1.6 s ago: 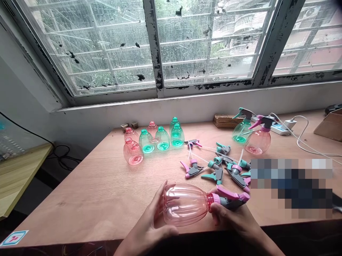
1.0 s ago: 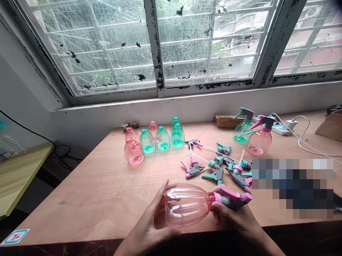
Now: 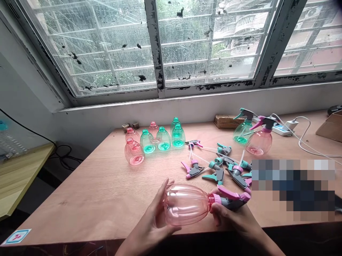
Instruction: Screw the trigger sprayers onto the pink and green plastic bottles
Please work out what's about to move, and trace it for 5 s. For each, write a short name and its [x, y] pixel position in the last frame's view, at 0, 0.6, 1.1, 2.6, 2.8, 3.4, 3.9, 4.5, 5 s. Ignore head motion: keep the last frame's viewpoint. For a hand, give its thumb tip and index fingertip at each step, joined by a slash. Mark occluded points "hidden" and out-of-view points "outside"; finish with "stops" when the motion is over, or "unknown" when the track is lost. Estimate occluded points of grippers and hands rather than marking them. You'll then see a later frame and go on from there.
left hand: [177, 227]/[167, 181] [177, 226]/[165, 180] [178, 229]/[166, 181] [179, 236]/[168, 183] [178, 231]/[168, 183] [177, 224]/[167, 182] [178, 225]/[166, 180] [178, 228]/[165, 180] [177, 230]/[166, 182]

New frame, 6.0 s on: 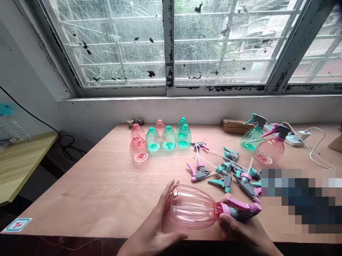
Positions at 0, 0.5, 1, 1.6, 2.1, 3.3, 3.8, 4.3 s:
pink plastic bottle: [193, 208] [195, 210] [196, 210] [197, 206] [197, 206] [194, 245] [193, 238] [200, 241]
pink and grey trigger sprayer: [242, 209] [242, 208] [244, 207] [245, 204] [246, 205] [261, 241] [271, 253] outside
left hand: [183, 234]/[173, 182] [187, 240]/[172, 180] [185, 237]/[175, 183] [183, 227]/[174, 183] [185, 233]/[174, 181] [177, 237]/[180, 207] [170, 203]/[180, 203] [172, 237]/[175, 205]
right hand: [219, 212]/[218, 214] [221, 210]/[218, 208] [222, 208]/[218, 207] [224, 208]/[218, 207] [223, 208]/[217, 206] [232, 231]/[230, 246] unknown

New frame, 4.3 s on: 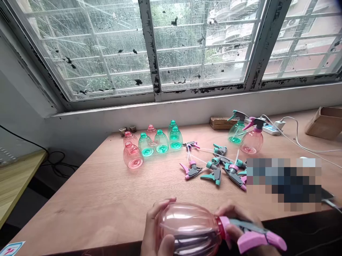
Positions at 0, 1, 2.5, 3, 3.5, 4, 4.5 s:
pink plastic bottle: [189, 230] hidden [220, 135] stops
pink and grey trigger sprayer: [251, 235] hidden [223, 117] stops
pink plastic bottle: [133, 156] [133, 156] [180, 188] [161, 187] [175, 197] [180, 200] [186, 202]
pink and grey trigger sprayer: [192, 171] [192, 171] [190, 166] [235, 165] [227, 177] [220, 191] [230, 194]
left hand: [164, 230]/[168, 203] [167, 205]/[167, 186] [189, 201]/[171, 181] [144, 191]/[152, 183] [166, 201]/[160, 184] [177, 220]/[166, 183] [181, 224]/[167, 181]

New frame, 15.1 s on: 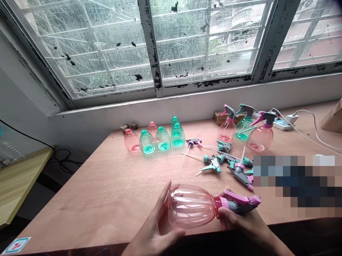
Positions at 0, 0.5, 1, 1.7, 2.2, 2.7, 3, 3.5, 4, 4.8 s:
pink plastic bottle: [192, 206] [192, 207] [192, 206] [193, 206] [193, 205] [193, 206] [193, 204] [192, 207] [183, 225] [222, 181]
pink and grey trigger sprayer: [241, 202] [241, 204] [242, 202] [242, 204] [242, 204] [239, 202] [239, 201] [239, 205] [232, 241] [256, 163]
left hand: [182, 234]/[169, 183] [182, 237]/[169, 183] [183, 238]/[170, 183] [182, 230]/[171, 183] [183, 229]/[171, 183] [183, 232]/[169, 183] [181, 228]/[171, 184] [180, 231]/[169, 184] [167, 213]/[174, 199] [172, 209]/[164, 180]
right hand: [218, 208]/[220, 211] [218, 208]/[220, 212] [218, 208]/[220, 212] [216, 209]/[219, 209] [217, 209]/[219, 208] [218, 206]/[219, 212] [219, 204]/[219, 211] [220, 204]/[217, 209] [227, 252]/[208, 234] [244, 168]/[250, 164]

